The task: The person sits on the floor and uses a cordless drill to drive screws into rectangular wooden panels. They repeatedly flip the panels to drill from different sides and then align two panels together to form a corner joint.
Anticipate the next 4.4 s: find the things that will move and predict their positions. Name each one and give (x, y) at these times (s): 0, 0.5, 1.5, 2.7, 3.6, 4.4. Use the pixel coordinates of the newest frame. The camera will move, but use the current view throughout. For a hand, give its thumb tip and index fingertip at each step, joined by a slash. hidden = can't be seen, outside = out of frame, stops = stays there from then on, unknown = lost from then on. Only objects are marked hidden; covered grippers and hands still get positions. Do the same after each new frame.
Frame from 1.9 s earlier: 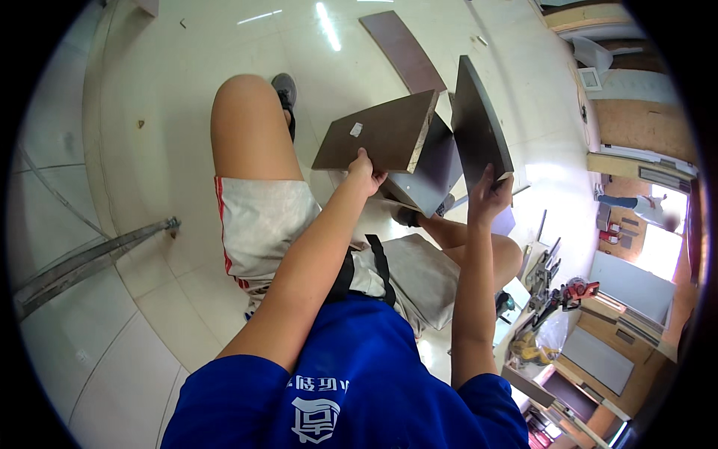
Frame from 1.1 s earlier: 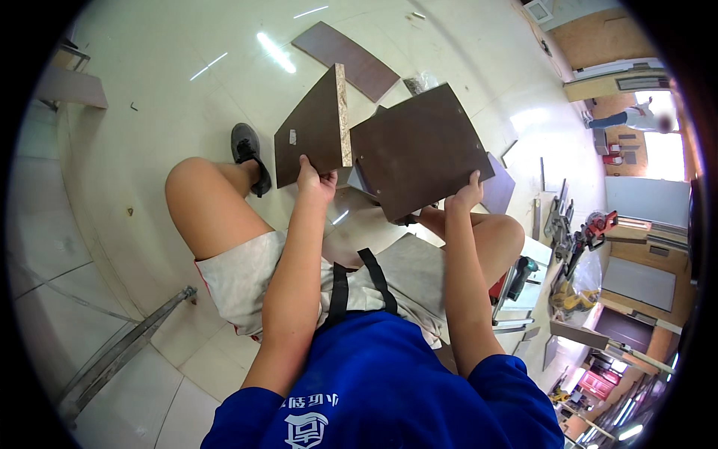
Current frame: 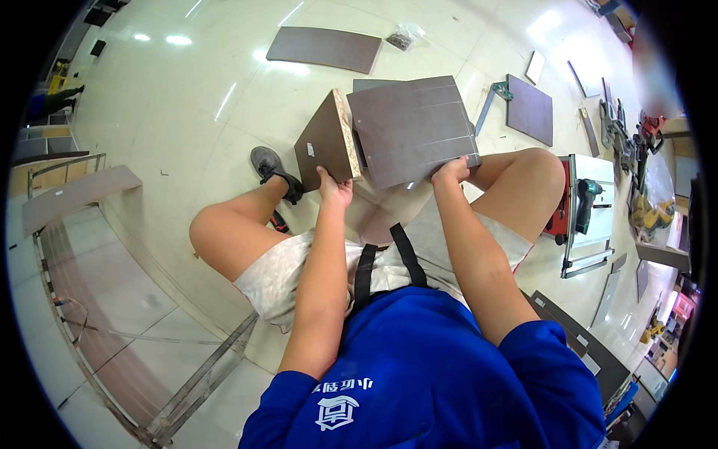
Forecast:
long brown panel with white sticker: (325, 143) (321, 145) (312, 140) (218, 98) (259, 75) (437, 91)
square brown panel with screw holes: (413, 129) (417, 126) (420, 127) (395, 114) (394, 122) (410, 155)
left hand: (314, 167)/(329, 162) (313, 162)/(326, 159) (305, 157)/(316, 162) (226, 127)/(224, 136) (305, 116)/(282, 123) (366, 137)/(354, 108)
right hand: (467, 156)/(458, 160) (471, 156)/(463, 160) (470, 159)/(462, 160) (428, 141)/(459, 132) (413, 156)/(452, 140) (420, 154)/(449, 139)

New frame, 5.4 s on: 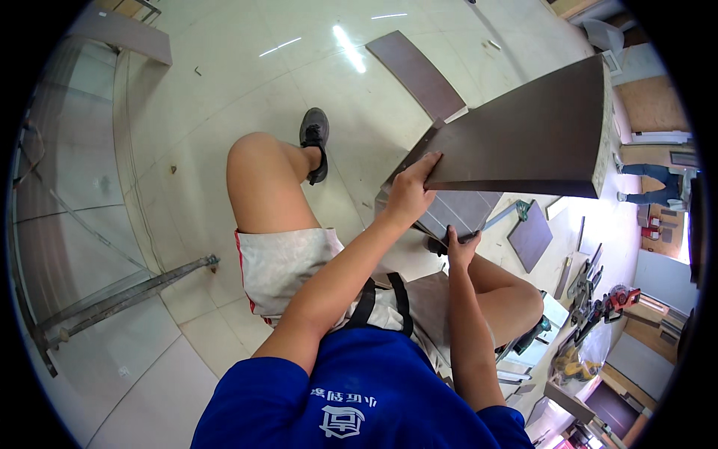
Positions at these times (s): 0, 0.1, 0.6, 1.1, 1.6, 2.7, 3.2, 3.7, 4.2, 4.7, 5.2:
long brown panel with white sticker: (518, 137) (522, 147) (518, 147) (519, 150) (509, 140) (405, 63) (379, 52) (386, 51) (384, 48) (376, 46) (376, 48)
square brown panel with screw holes: (454, 210) (453, 213) (452, 212) (451, 211) (450, 209) (442, 181) stops
left hand: (438, 177)/(437, 152) (437, 177)/(438, 153) (433, 177)/(436, 152) (432, 179)/(435, 154) (429, 175)/(428, 151) (400, 165)/(392, 157) (396, 154)/(387, 146) stops

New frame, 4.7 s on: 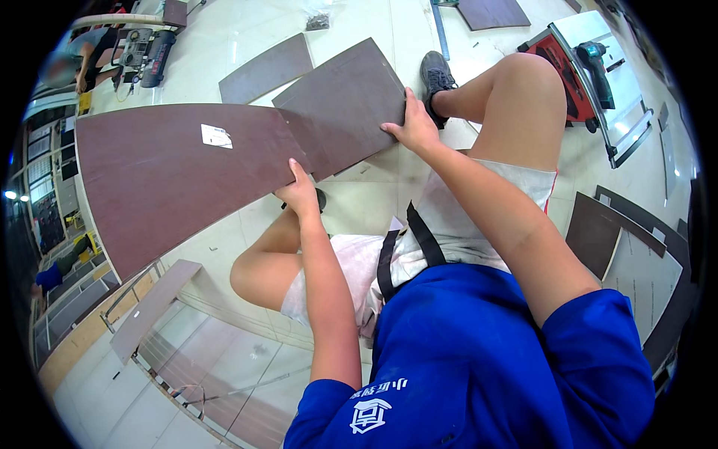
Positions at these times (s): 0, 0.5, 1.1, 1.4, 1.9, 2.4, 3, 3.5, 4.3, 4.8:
long brown panel with white sticker: (191, 168) (193, 167) (197, 159) (202, 155) (211, 145) (229, 118) (247, 99) (233, 128) (239, 174) (294, 199)
square brown panel with screw holes: (343, 108) (343, 107) (346, 107) (344, 109) (347, 107) (351, 106) (355, 107) (349, 111) (341, 112) (380, 111)
left hand: (290, 160)/(286, 160) (291, 160)/(288, 161) (296, 158)/(293, 159) (298, 158)/(291, 159) (305, 155)/(305, 161) (308, 154)/(309, 164) (314, 156)/(317, 169) (312, 161)/(314, 168) (221, 189)/(234, 192) (266, 188)/(274, 202)

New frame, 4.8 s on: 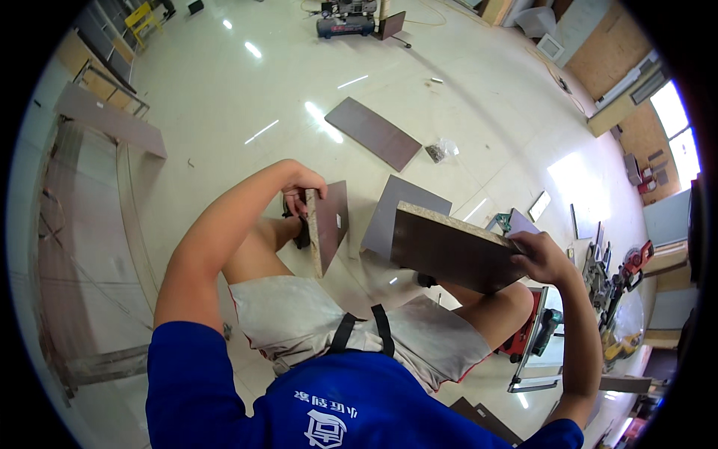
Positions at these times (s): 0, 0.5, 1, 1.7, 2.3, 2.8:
long brown panel with white sticker: (326, 224) (353, 244) (362, 237) (366, 239) (354, 218) (350, 219)
square brown panel with screw holes: (458, 249) (482, 287) (435, 272) (440, 250) (418, 240) (416, 237)
left hand: (324, 198)/(312, 209) (363, 213)/(353, 220) (378, 202)/(374, 210) (387, 179)/(383, 195) (368, 263)/(357, 246) (368, 274)/(352, 249)
right hand: (517, 259)/(512, 242) (580, 290)/(574, 267) (503, 239)/(491, 238) (490, 201)/(482, 208) (484, 210)/(476, 213) (476, 204)/(470, 208)

